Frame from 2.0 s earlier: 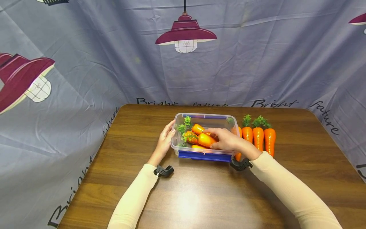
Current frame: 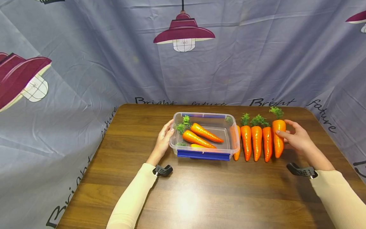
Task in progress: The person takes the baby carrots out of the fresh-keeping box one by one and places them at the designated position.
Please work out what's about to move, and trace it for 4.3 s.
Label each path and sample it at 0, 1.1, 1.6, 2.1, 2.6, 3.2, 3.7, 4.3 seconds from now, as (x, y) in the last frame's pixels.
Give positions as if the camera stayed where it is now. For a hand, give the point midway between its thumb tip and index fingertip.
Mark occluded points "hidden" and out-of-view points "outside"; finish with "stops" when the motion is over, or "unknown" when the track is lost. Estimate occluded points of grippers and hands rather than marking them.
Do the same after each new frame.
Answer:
right hand: (285, 126) (287, 135) (290, 135) (291, 120) (254, 113) (215, 121) (207, 126) (204, 130)

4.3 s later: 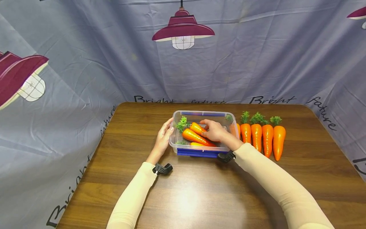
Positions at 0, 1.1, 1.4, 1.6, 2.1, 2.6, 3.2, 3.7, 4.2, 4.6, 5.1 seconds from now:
orange toy carrot: (204, 133) (205, 132) (209, 128) (212, 126) (224, 124) (246, 130) (267, 134) (280, 137) (291, 139) (292, 142) (290, 143)
right hand: (204, 129) (208, 127) (212, 122) (216, 119) (229, 115) (252, 117) (275, 123) unknown

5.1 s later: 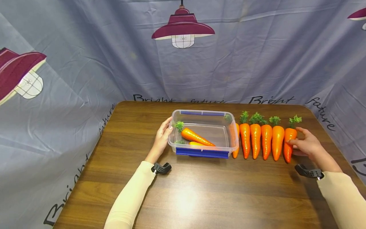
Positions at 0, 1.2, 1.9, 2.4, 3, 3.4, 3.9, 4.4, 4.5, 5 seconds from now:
orange toy carrot: (196, 137) (196, 137) (196, 137) (196, 137) (196, 137) (197, 137) (207, 125) (234, 116) (243, 117) (279, 121)
right hand: (299, 136) (275, 116) (205, 123) (194, 130) (193, 134) (194, 133) (207, 118) (237, 105) (246, 105) (284, 109)

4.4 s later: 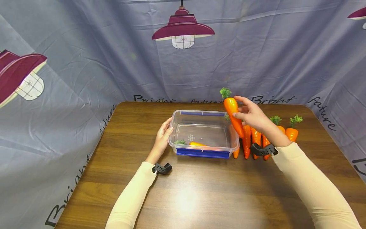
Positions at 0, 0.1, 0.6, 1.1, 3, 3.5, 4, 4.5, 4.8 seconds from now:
orange toy carrot: (234, 116) (243, 117) (280, 121) (311, 137) (302, 146) stops
right hand: (237, 105) (247, 105) (285, 109) (321, 127) (319, 137) (303, 122) (254, 112) (228, 117) (219, 120)

